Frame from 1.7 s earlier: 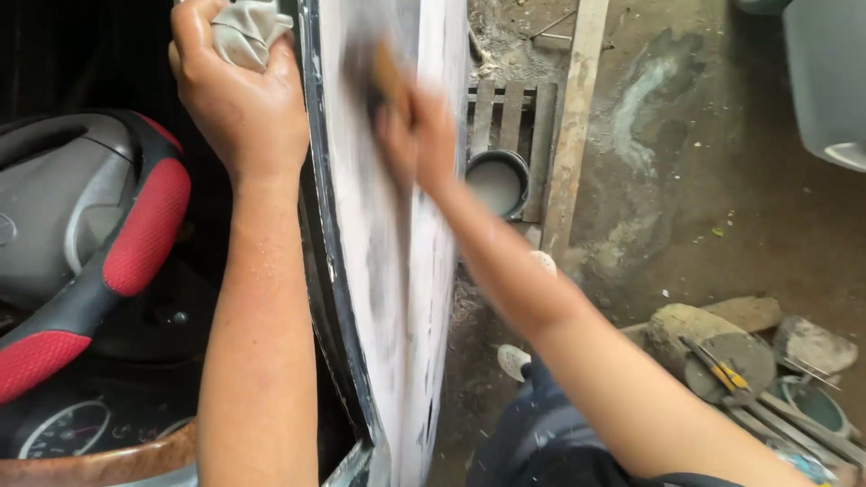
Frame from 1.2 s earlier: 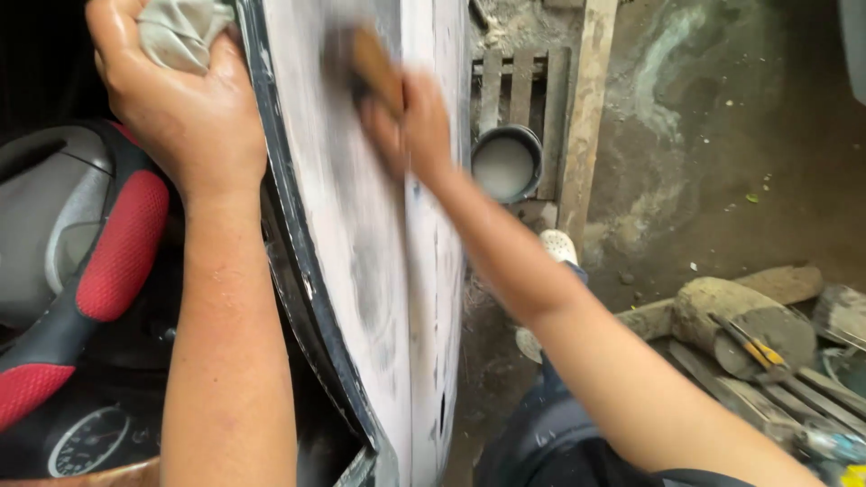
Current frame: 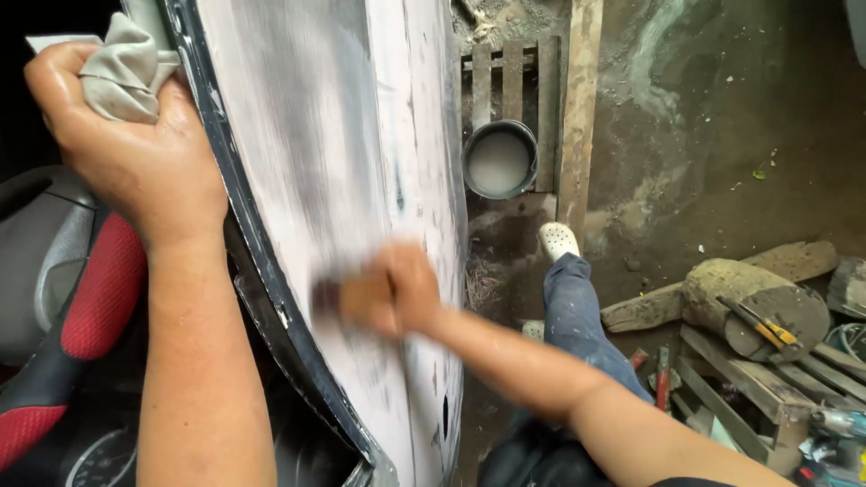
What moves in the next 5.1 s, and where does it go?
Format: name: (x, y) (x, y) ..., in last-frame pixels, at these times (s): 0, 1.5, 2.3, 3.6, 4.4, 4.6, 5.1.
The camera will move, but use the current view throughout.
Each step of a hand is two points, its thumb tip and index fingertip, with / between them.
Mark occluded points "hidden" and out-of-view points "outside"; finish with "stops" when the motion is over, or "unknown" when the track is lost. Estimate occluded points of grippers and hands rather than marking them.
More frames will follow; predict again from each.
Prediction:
wooden sanding block with sandpaper: (355, 298) (369, 269) (348, 122) outside (364, 251) outside outside
pale grey rag: (122, 70) (107, 62) (137, 104) outside (156, 17) (168, 29) (135, 19)
left hand: (167, 101)/(104, 69) (160, 92)/(100, 61) (188, 109)/(136, 97) (168, 17)/outside (194, 38)/outside (204, 24)/outside (170, 4)/outside
right hand: (355, 280)/(368, 246) (371, 255)/(384, 224) (349, 159)/(341, 138) (350, 32)/(355, 48) (366, 253)/(366, 228) (347, 59)/(362, 44) outside

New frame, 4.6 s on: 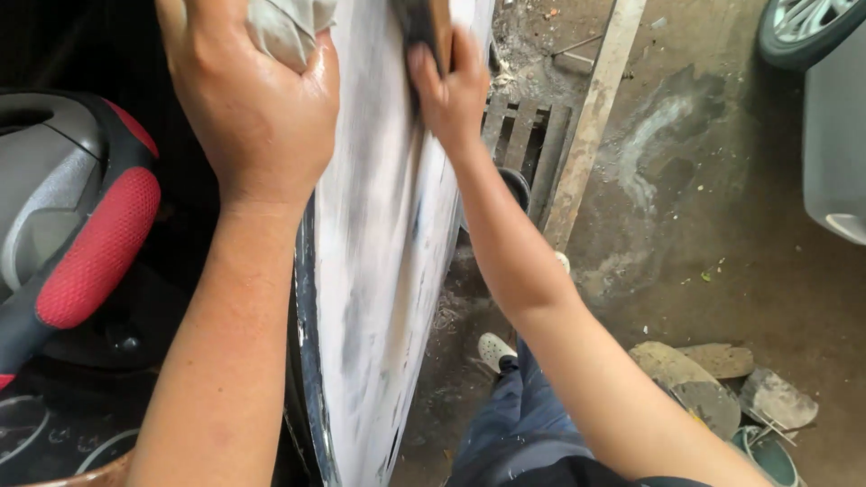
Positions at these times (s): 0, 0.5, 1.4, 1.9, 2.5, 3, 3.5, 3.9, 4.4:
wooden sanding block with sandpaper: (428, 30) (438, 2) outside outside (395, 21) (375, 70) (369, 121) outside outside
pale grey rag: (291, 27) (270, 12) outside (273, 2) outside outside (255, 1) outside outside
left hand: (322, 31)/outside (303, 7)/outside (318, 16)/outside (318, 28)/outside (318, 28)/outside outside outside outside outside
right hand: (409, 86)/(425, 76) (401, 8)/outside (416, 29)/(432, 20) outside (405, 62)/(420, 50) (380, 90)/(394, 55) (378, 119)/(383, 69) outside (403, 22)/outside

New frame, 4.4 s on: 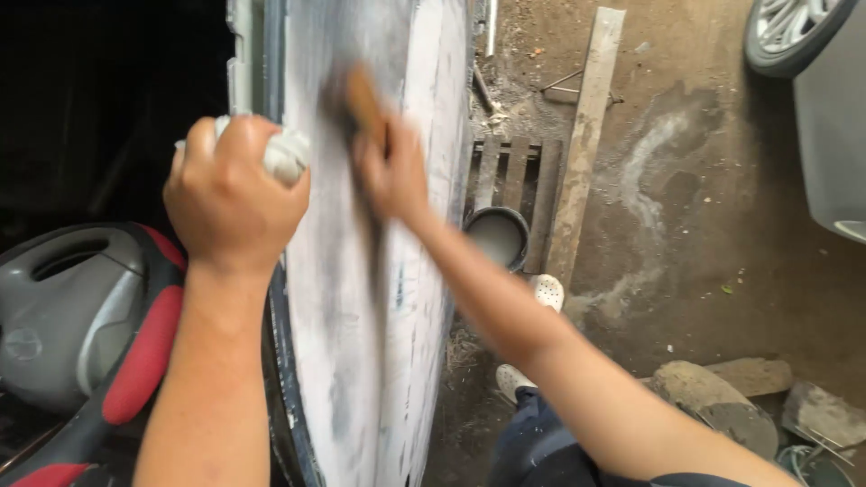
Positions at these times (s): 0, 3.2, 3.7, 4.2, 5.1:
wooden sanding block with sandpaper: (357, 103) (351, 429) (339, 342) (344, 289) (356, 170)
pale grey rag: (280, 153) (211, 186) (213, 162) (215, 170) (216, 181)
left hand: (286, 155)/(272, 147) (226, 179)/(187, 168) (238, 173)/(195, 149) (244, 177)/(197, 147) (238, 182)/(199, 136)
right hand: (363, 161)/(377, 122) (367, 413)/(357, 383) (339, 344)/(352, 293) (347, 299)/(356, 244) (353, 170)/(364, 140)

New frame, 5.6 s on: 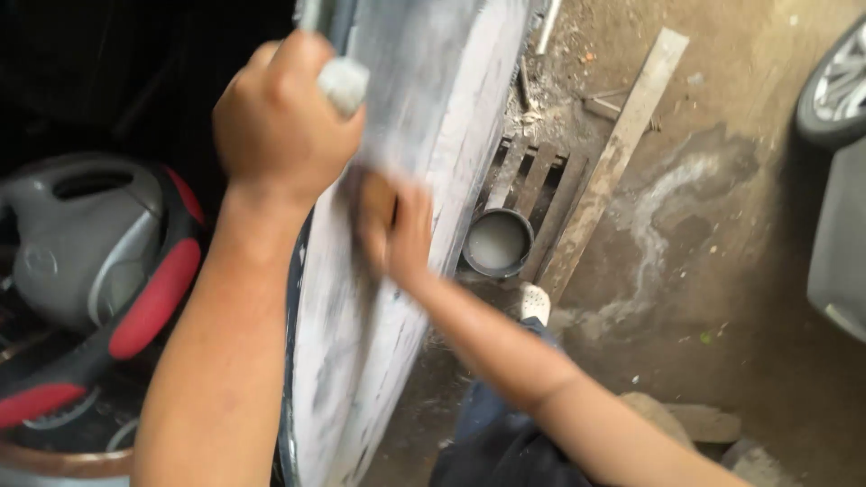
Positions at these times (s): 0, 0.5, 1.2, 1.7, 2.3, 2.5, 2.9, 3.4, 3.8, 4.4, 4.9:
wooden sanding block with sandpaper: (376, 203) (360, 229) (430, 2) outside (439, 17) (375, 214) (381, 205) (377, 212) (408, 38) (340, 204) (350, 158)
pale grey rag: (342, 85) (337, 96) (284, 81) (288, 74) (288, 58) (289, 70) (288, 81) (285, 76) (284, 66) (276, 71) (267, 58)
left hand: (349, 93)/(331, 61) (341, 86)/(316, 87) (323, 67)/(280, 48) (327, 68)/(283, 52) (325, 73)/(285, 49) (328, 72)/(283, 47) (323, 75)/(281, 51) (324, 75)/(283, 49) (321, 73)/(279, 51) (316, 66)/(269, 49) (310, 55)/(263, 40)
right hand: (374, 175)/(393, 134) (364, 224)/(383, 188) (411, 34)/(432, 0) (425, 6)/outside (424, 81)/(444, 57) (379, 220)/(385, 184) (392, 194)/(405, 161) (391, 195)/(402, 163) (408, 92)/(420, 53) (357, 183)/(366, 126) (364, 147)/(375, 86)

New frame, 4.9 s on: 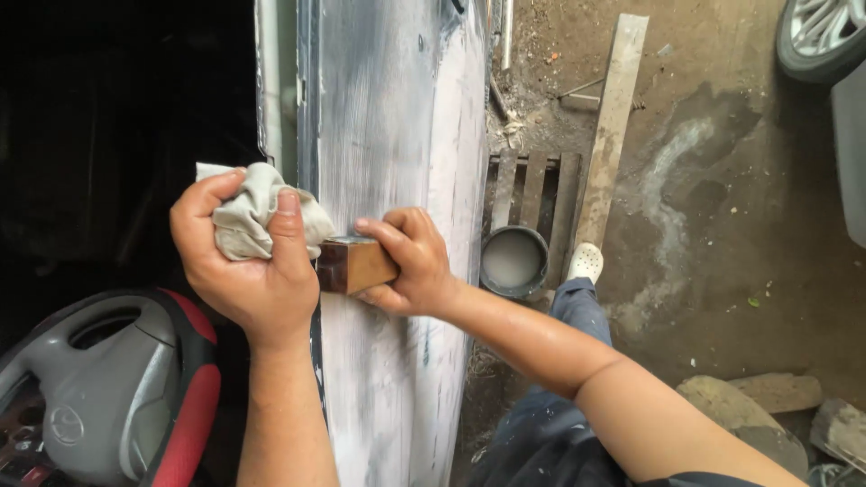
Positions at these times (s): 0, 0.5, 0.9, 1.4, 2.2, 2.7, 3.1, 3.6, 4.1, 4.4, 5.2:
wooden sanding block with sandpaper: (356, 264) (365, 265) (389, 247) (398, 257) (397, 39) outside outside outside outside (370, 168) (508, 179)
pale grey rag: (253, 212) (262, 222) (269, 226) (260, 227) (280, 212) (292, 216) (297, 220) (297, 225) (303, 218) (293, 213) (302, 204)
left hand: (294, 197)/(245, 196) (297, 196)/(248, 194) (305, 204)/(255, 199) (304, 207)/(251, 199) (319, 201)/(261, 186) (320, 210)/(258, 187) (324, 216)/(254, 185) (326, 216)/(259, 188) (328, 215)/(261, 187) (327, 214)/(260, 184) (340, 210)/(292, 181)
right hand: (366, 247)/(363, 190) (373, 249)/(372, 196) (401, 235)/(397, 196) (417, 213)/(405, 185) outside outside outside outside outside (371, 158)/(372, 101) (510, 144)/(502, 151)

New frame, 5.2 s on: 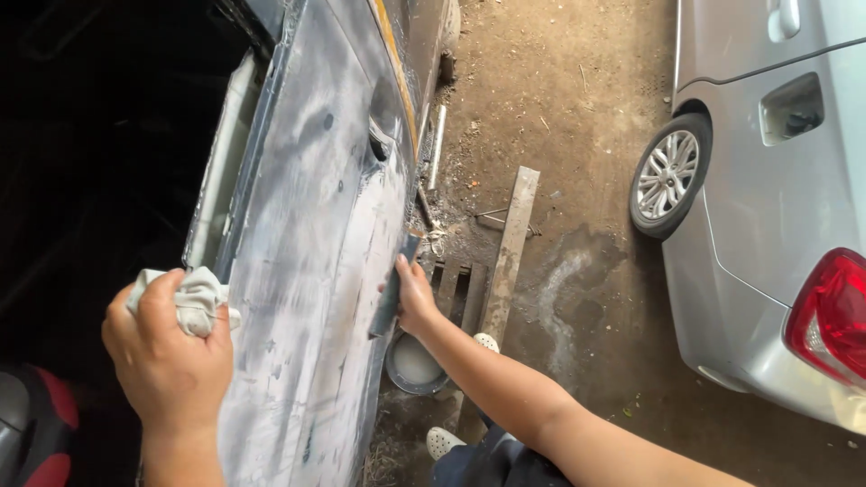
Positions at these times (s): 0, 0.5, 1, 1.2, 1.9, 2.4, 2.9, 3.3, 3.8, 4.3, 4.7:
wooden sanding block with sandpaper: (395, 287) (447, 360) (459, 339) (462, 330) (463, 325) (431, 326) (302, 258) (307, 169) (316, 131) (290, 193) (301, 120)
pale grey rag: (193, 300) (415, 377) (418, 359) (417, 348) (418, 350) (400, 368) (250, 310) (279, 228) (305, 37) (236, 148) (231, 128)
left hand: (225, 309)/(185, 287) (412, 378)/(394, 366) (429, 373)/(411, 368) (438, 365)/(415, 353) (415, 350)/(412, 348) (396, 377)/(389, 357) (277, 323)/(244, 303) (263, 259)/(267, 198) (298, 39)/(279, 18) (258, 142)/(230, 124) (255, 135)/(210, 117)
right hand: (398, 260)/(394, 263) (450, 345)/(442, 349) (459, 327)/(456, 328) (463, 318)/(459, 320) (461, 315)/(462, 313) (427, 328)/(425, 315) (301, 262)/(318, 224) (299, 203)/(330, 158) (304, 156)/(336, 103) (288, 206)/(317, 148) (303, 153)/(320, 106)

